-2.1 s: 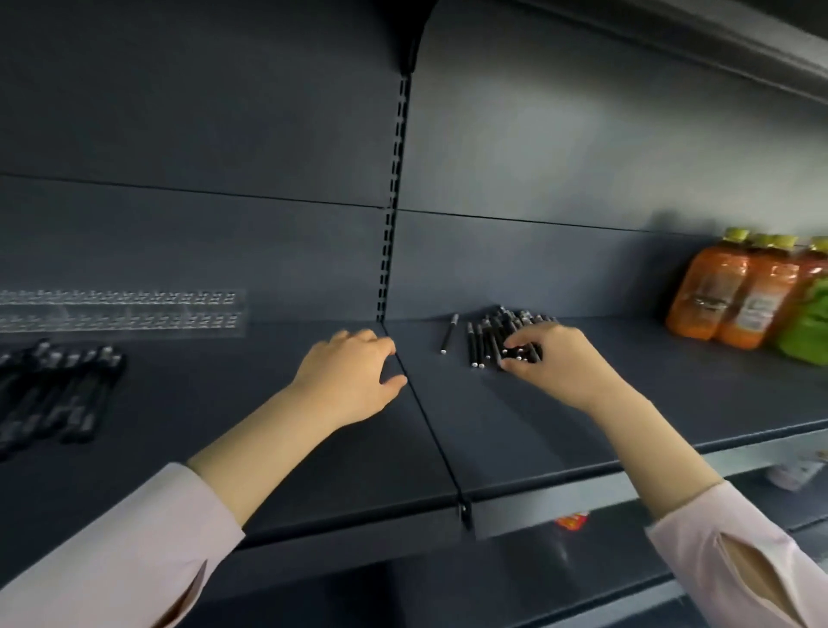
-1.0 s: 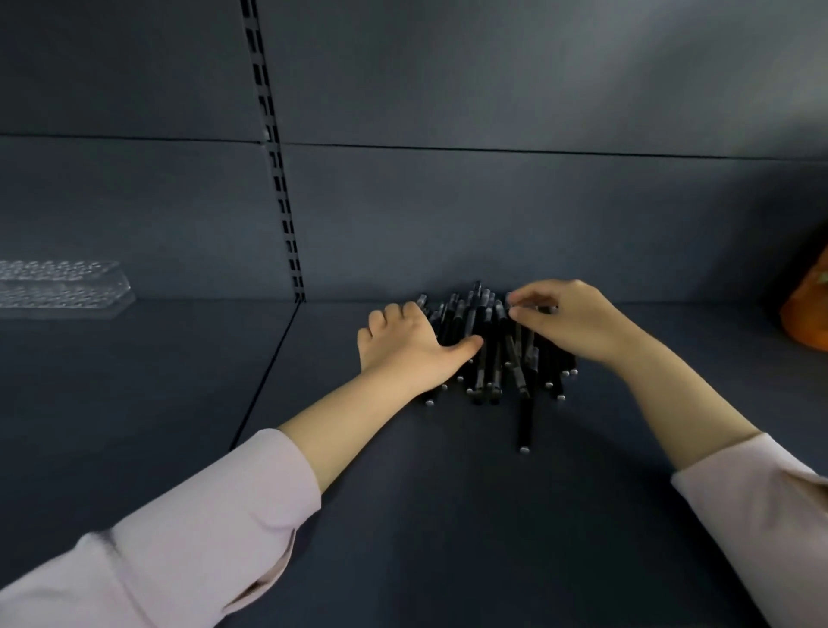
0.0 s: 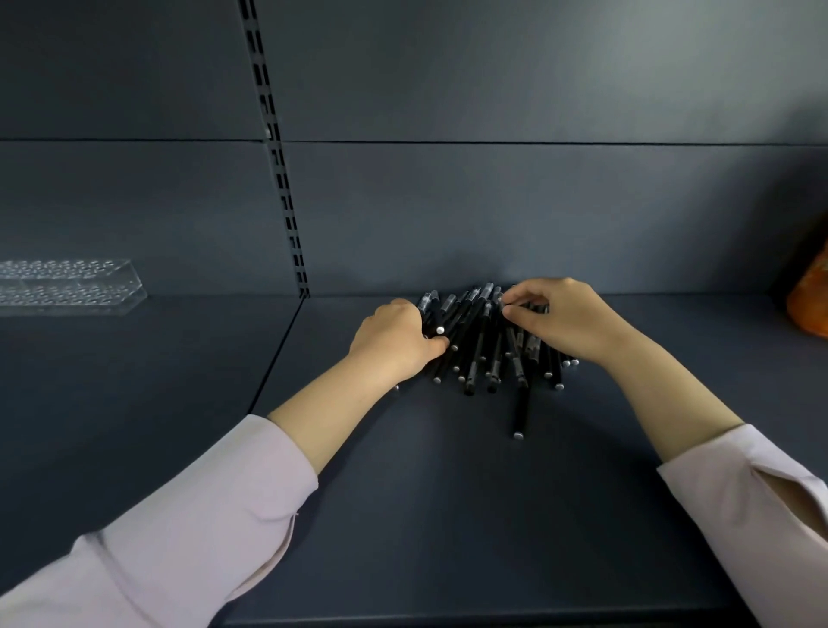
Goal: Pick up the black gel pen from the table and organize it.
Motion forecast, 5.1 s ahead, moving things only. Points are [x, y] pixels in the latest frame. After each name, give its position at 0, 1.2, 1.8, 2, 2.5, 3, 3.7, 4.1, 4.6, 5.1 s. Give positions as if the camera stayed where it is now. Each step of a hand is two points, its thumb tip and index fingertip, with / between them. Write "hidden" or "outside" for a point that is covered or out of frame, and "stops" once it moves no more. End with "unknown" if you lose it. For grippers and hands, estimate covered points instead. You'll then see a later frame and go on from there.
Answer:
bunch of black gel pens: [427, 326] [402, 328] [352, 305] [294, 317] outside outside outside outside outside outside
clear-barrel gel pen: hidden hidden [382, 310] [359, 311] [86, 321] outside outside hidden hidden hidden
left hand: [444, 335]/[407, 334] [405, 343]/[393, 348] [356, 322]/[331, 314] [330, 322]/[311, 319] [22, 346]/[41, 355] outside outside outside outside outside
right hand: [505, 307]/[499, 302] [501, 309]/[499, 300] [480, 304]/[477, 293] [428, 303]/[428, 299] [119, 279]/[123, 293] outside outside outside outside outside

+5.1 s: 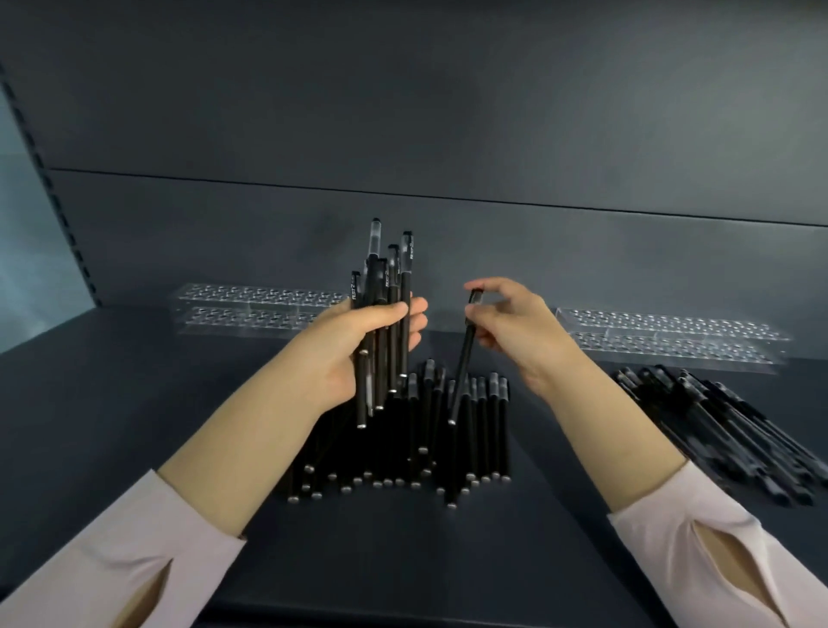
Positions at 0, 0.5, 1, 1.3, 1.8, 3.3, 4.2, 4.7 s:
bunch of black gel pens: [380, 330] [391, 352] [393, 363] [388, 360] [478, 365] [670, 384] [667, 393] [491, 345]
black gel pen: [464, 356] [424, 407] hidden hidden hidden hidden hidden hidden
black gel pen: [405, 306] [426, 329] [492, 340] [467, 406] hidden hidden hidden hidden
black gel pen: [393, 319] [411, 340] [415, 351] [415, 342] [524, 338] [735, 408] [707, 410] [565, 363]
black gel pen: hidden hidden hidden [392, 347] [510, 353] [746, 384] [740, 396] [541, 335]
clear-barrel gel pen: hidden hidden hidden hidden [481, 375] [673, 388] [671, 398] [494, 343]
black gel pen: [373, 287] [379, 304] [380, 312] [378, 320] [470, 317] [665, 345] [662, 355] [484, 302]
black gel pen: [360, 352] [371, 377] [371, 385] [370, 382] [464, 389] [649, 413] [649, 421] [474, 371]
left hand: [410, 311]/[419, 304] [424, 329]/[431, 332] [419, 335]/[436, 346] [414, 330]/[426, 337] [516, 334]/[523, 338] [699, 368]/[694, 358] [701, 377]/[694, 367] [512, 320]/[522, 310]
right hand: [466, 306]/[462, 287] [460, 311]/[446, 317] [494, 302]/[500, 280] [457, 366]/[457, 344] [551, 286]/[544, 277] [706, 332]/[684, 331] [680, 383]/[674, 364] [557, 316]/[557, 291]

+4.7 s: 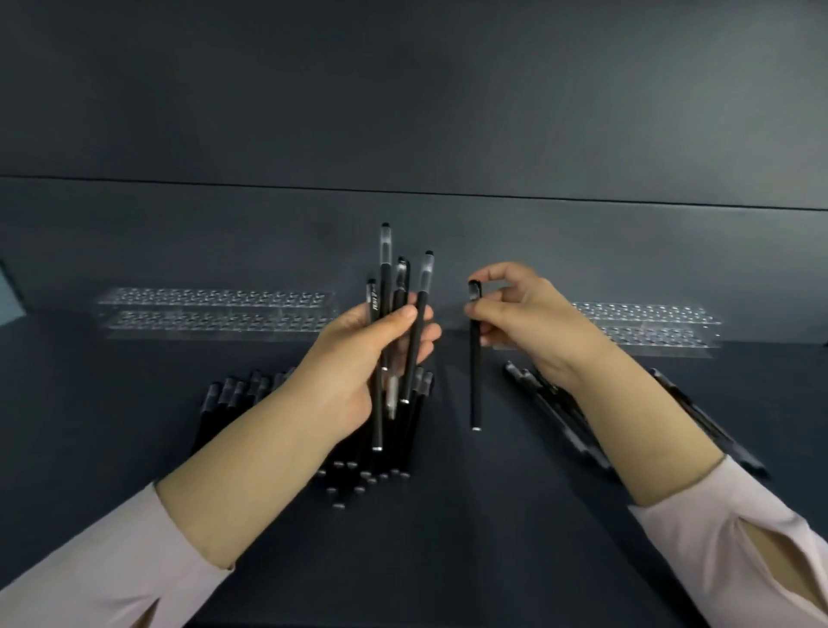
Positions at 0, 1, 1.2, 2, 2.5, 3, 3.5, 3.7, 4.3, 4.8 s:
bunch of black gel pens: [393, 339] [275, 361] [273, 361] [288, 344] [510, 357] [536, 385] hidden hidden hidden hidden
black gel pen: [418, 328] [265, 354] [276, 348] [301, 400] hidden hidden hidden hidden hidden hidden
clear-barrel gel pen: [396, 337] [283, 359] [285, 363] [318, 335] [578, 331] [634, 406] hidden hidden hidden hidden
black gel pen: [384, 295] [271, 325] [274, 326] [285, 302] [529, 319] [553, 352] [546, 340] [482, 327] [353, 389] [364, 415]
black gel pen: [375, 366] [233, 383] [237, 386] [251, 371] [507, 394] [543, 421] [505, 418] [392, 386] [277, 391] [298, 393]
left hand: [414, 313]/[424, 303] [299, 339]/[312, 335] [300, 340]/[315, 335] [317, 320]/[327, 318] [529, 324]/[544, 335] [552, 353]/[566, 361] [531, 343]/[551, 355] [415, 302]/[443, 314] [311, 343]/[291, 355] [351, 346]/[357, 303]
right hand: [466, 307]/[466, 282] [318, 300]/[319, 300] [329, 297]/[330, 297] [347, 286]/[339, 292] [605, 288]/[598, 297] [605, 350]/[601, 337] [552, 307]/[553, 308] [492, 293]/[486, 293] [351, 349]/[356, 324] [417, 343]/[428, 321]

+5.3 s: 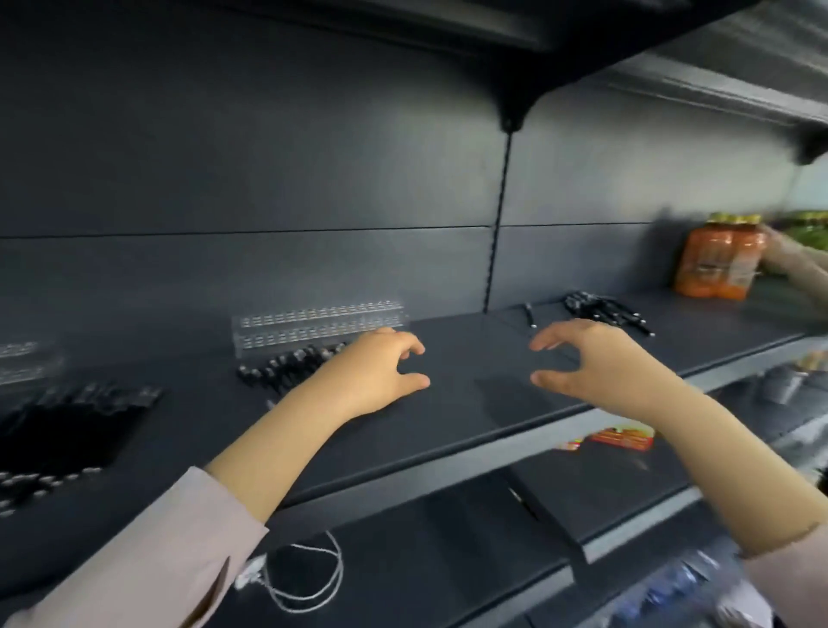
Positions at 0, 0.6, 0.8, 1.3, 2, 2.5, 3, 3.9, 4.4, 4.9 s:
bunch of black gel pens: [585, 307] [585, 307] [585, 307] [585, 307] [588, 311] [591, 308] [594, 306] [568, 309] [438, 391] [294, 407]
clear-barrel gel pen: hidden hidden hidden hidden hidden hidden hidden [566, 308] [471, 340] [362, 331]
left hand: [429, 377]/[425, 349] [581, 335]/[558, 322] [580, 320]/[551, 319] [578, 312]/[531, 309] [610, 308]/[562, 306] [599, 309]/[586, 316] [593, 307]/[592, 314] [579, 300]/[579, 310] [454, 369]/[455, 381] [309, 381]/[320, 389]
right hand: [530, 379]/[527, 351] [699, 345]/[695, 332] [679, 332]/[678, 321] [619, 304]/[616, 300] [612, 276]/[606, 290] [614, 274]/[608, 287] [611, 278]/[608, 290] [594, 282]/[588, 294] [491, 307]/[498, 304] [357, 286]/[364, 280]

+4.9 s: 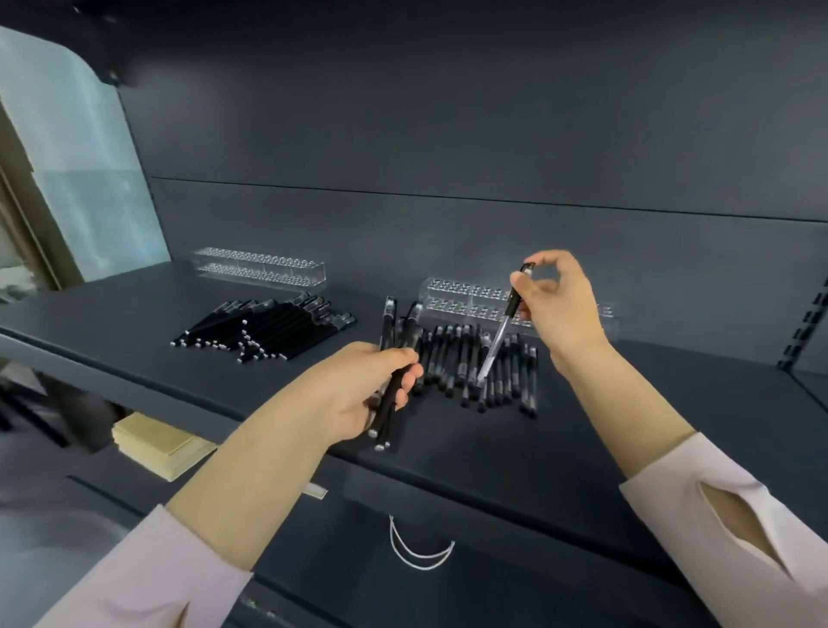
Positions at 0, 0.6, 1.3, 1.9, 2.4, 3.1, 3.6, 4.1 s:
bunch of black gel pens: [393, 372] [403, 316] [293, 268] [247, 271] [251, 276] [241, 261] [241, 254] [234, 247]
clear-barrel gel pen: [505, 324] [475, 349] hidden hidden hidden hidden hidden hidden
black gel pen: hidden hidden [357, 275] [301, 313] hidden hidden hidden hidden
black gel pen: hidden hidden [306, 274] [262, 273] [268, 283] [271, 310] hidden hidden
black gel pen: hidden hidden hidden [255, 280] [259, 288] [255, 270] [264, 267] [266, 307]
clear-barrel gel pen: hidden hidden hidden hidden [256, 272] [243, 260] [247, 256] [239, 252]
left hand: [416, 354]/[423, 366] [422, 309]/[432, 318] [313, 257]/[321, 262] [262, 267]/[273, 266] [266, 276]/[279, 273] [256, 259]/[268, 256] [258, 259]/[270, 258] [248, 241]/[259, 247]
right hand: [517, 271]/[526, 264] [469, 304]/[479, 310] [371, 240]/[370, 238] [299, 278]/[308, 274] [282, 252]/[276, 253] [276, 276]/[282, 268] [281, 248]/[279, 250] [266, 275]/[278, 275]

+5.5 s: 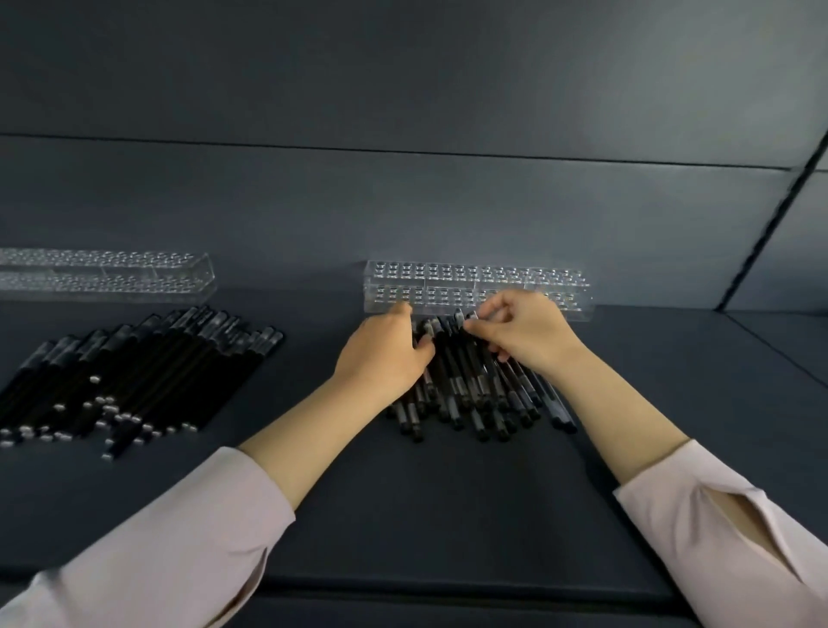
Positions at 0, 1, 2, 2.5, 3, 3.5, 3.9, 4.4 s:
left hand: [431, 330]/[410, 300] [822, 329]/[761, 297] outside outside outside outside outside outside
right hand: [464, 318]/[479, 315] outside outside outside outside outside outside outside

